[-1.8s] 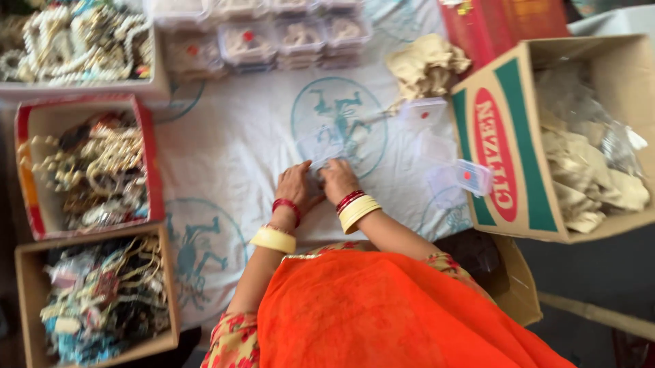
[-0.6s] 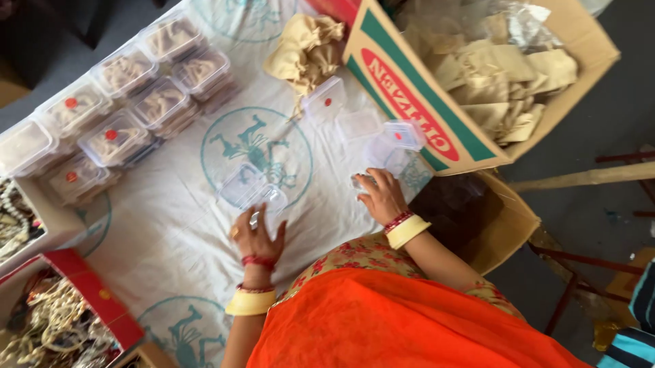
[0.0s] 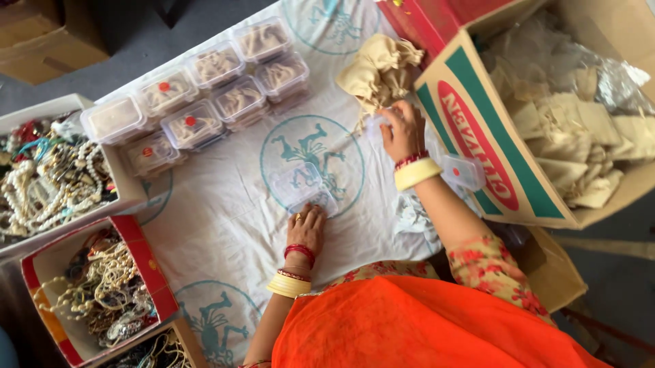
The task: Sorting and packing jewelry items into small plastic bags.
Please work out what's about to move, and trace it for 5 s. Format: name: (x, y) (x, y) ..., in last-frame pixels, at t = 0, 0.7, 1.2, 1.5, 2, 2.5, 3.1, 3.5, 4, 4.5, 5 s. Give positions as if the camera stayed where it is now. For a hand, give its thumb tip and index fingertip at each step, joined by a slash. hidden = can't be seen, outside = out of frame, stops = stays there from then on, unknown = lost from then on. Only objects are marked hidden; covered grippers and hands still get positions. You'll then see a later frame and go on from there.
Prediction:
clear plastic box: (307, 194) (297, 203) (291, 218) (291, 218) (291, 218) (291, 218) (291, 218) (291, 218) (291, 218) (283, 234) (296, 243)
beige drawstring pouch: (364, 86) (359, 133) (355, 224) (339, 217) (307, 203) (320, 192) (315, 210) (310, 216) (309, 222) (310, 223) (317, 223)
left hand: (319, 225)/(324, 213) (332, 227)/(326, 212) (349, 228)/(328, 199) (339, 221)/(327, 205) (307, 207)/(295, 193) (322, 199)/(312, 181) (325, 228)/(304, 206) (308, 218)/(305, 212) (308, 229)/(302, 218) (300, 211)/(279, 196) (310, 232)/(301, 213)
right hand: (381, 128)/(379, 113) (394, 118)/(388, 118) (356, 196)/(357, 201) (345, 220)/(342, 202) (330, 208)/(334, 195) (329, 199)/(329, 183) (331, 208)/(329, 200) (325, 214)/(315, 206) (320, 217)/(306, 211) (322, 213)/(314, 205) (340, 207)/(326, 194)

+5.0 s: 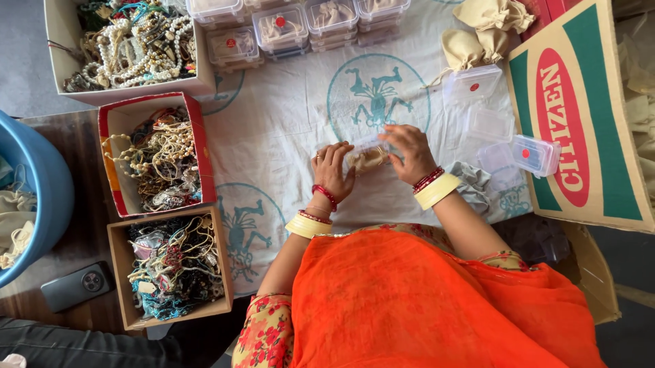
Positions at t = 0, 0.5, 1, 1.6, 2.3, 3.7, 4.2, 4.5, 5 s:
clear plastic box: (366, 154) (366, 154) (363, 154) (367, 97) (145, 15) (202, 29) stops
beige drawstring pouch: (368, 158) (368, 157) (365, 157) (372, 98) (178, 28) (211, 20) stops
clear plastic box with red dot: (533, 155) (533, 155) (533, 155) (533, 155) (533, 155) (533, 155) (533, 155) (533, 155) (537, 140)
left hand: (352, 169)/(351, 146) (358, 178)/(359, 164) (357, 178)/(358, 166) (351, 157)/(330, 141) (353, 155)/(333, 146) (525, 332)/(523, 307) (448, 276)/(449, 261) (436, 199)/(442, 170) (339, 140)/(335, 137)
right hand: (392, 152)/(386, 134) (387, 167)/(380, 161) (388, 163)/(379, 160) (401, 110)/(399, 106) (241, 55)/(234, 43) unknown

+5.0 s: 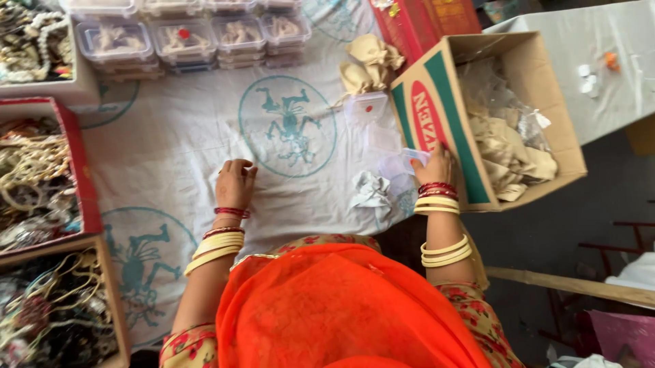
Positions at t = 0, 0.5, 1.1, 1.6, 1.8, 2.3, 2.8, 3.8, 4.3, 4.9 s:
pale blue wiping cloth: (370, 194) (370, 194) (370, 194) (370, 194) (370, 194) (370, 194) (374, 195) (312, 169) (313, 173) (304, 163)
clear plastic box with red dot: (416, 160) (377, 146) (285, 159) (283, 168) (282, 168) (279, 167) (292, 168) (279, 164) stops
left hand: (255, 169)/(251, 166) (268, 192)/(267, 191) (282, 183)/(268, 154) (282, 186)/(260, 154) (280, 186)/(266, 164) (263, 169)/(249, 152) (304, 200)/(283, 167) (297, 201)/(279, 168) stops
right hand: (415, 160)/(439, 139) (386, 151)/(392, 136) (307, 180)/(305, 177) (307, 175)/(306, 181) (310, 167)/(302, 166) (303, 191)/(294, 164) (365, 207)/(367, 188) (305, 179)/(302, 175) (302, 186)/(295, 177) (302, 175)/(294, 170)

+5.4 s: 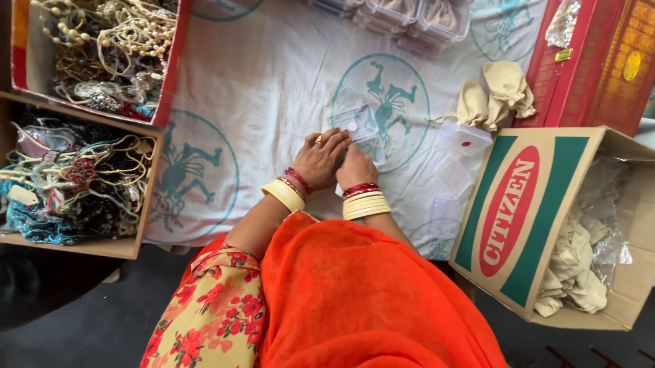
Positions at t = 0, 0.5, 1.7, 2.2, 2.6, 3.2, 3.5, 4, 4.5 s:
pale blue wiping cloth: (370, 153) (403, 151) (379, 123) (374, 116) (383, 124) (396, 193) (397, 189) (396, 162) (385, 160)
clear plastic box with red dot: (358, 131) (359, 135) (352, 132) (349, 132) (353, 134) (372, 141) (375, 154) (368, 156) (357, 155)
left hand: (339, 164)/(347, 137) (344, 180)/(348, 139) (341, 173)/(343, 153) (342, 175)/(343, 156) (341, 174)/(344, 155) (362, 127)/(348, 104) (361, 146)/(371, 133) (352, 175)/(357, 139) (348, 176)/(354, 133)
right hand: (344, 163)/(349, 151) (411, 139)/(412, 132) (356, 132)/(350, 126) (344, 124)/(340, 116) (368, 138)/(360, 134) (373, 194)/(379, 179) (368, 194)/(372, 171) (398, 162)/(406, 152) (366, 157)/(370, 147)

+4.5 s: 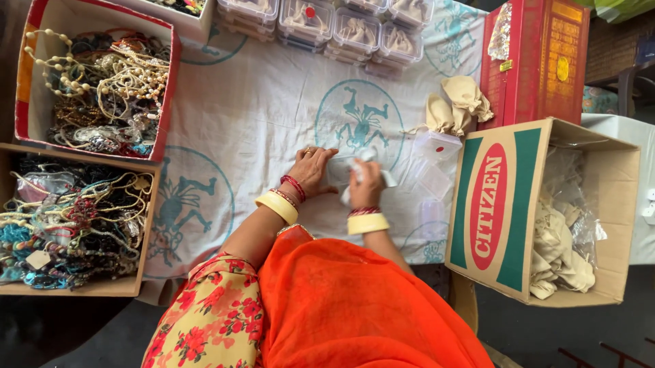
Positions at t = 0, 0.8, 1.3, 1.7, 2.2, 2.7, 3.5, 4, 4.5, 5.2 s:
pale blue wiping cloth: (368, 172) (361, 177) (349, 175) (360, 163) (361, 166) (365, 163) (346, 189) (343, 186) (342, 188) (359, 158)
left hand: (336, 192)/(336, 151) (332, 191)/(331, 166) stops
right hand: (351, 172)/(352, 162) (344, 175)/(351, 170) (344, 174)/(348, 169) (356, 154)/(361, 152) (355, 158)/(361, 157) (361, 156)/(366, 155) (338, 183)/(338, 176) (339, 180)/(341, 173) (336, 184)/(339, 179) (357, 150)/(361, 148)

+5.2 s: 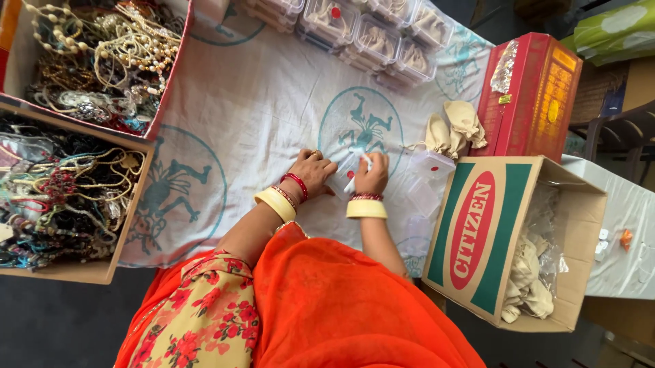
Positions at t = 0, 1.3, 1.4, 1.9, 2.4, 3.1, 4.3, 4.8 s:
pale blue wiping cloth: (362, 168) (380, 198) (375, 198) (346, 186) (342, 181) (343, 184) (360, 181) (329, 184)
left hand: (332, 195)/(332, 170) (345, 177)/(340, 151) (346, 194)/(344, 157) (338, 197)/(333, 164) (333, 194)/(330, 166) (331, 192)/(328, 171) (331, 192)/(330, 171) (324, 176)/(329, 159)
right hand: (361, 160)/(366, 158) (386, 205)/(389, 192) (372, 207)/(379, 191) (350, 193)/(351, 178) (345, 186)/(343, 171) (346, 185)/(345, 172) (356, 183)/(358, 176) (330, 189)/(327, 178)

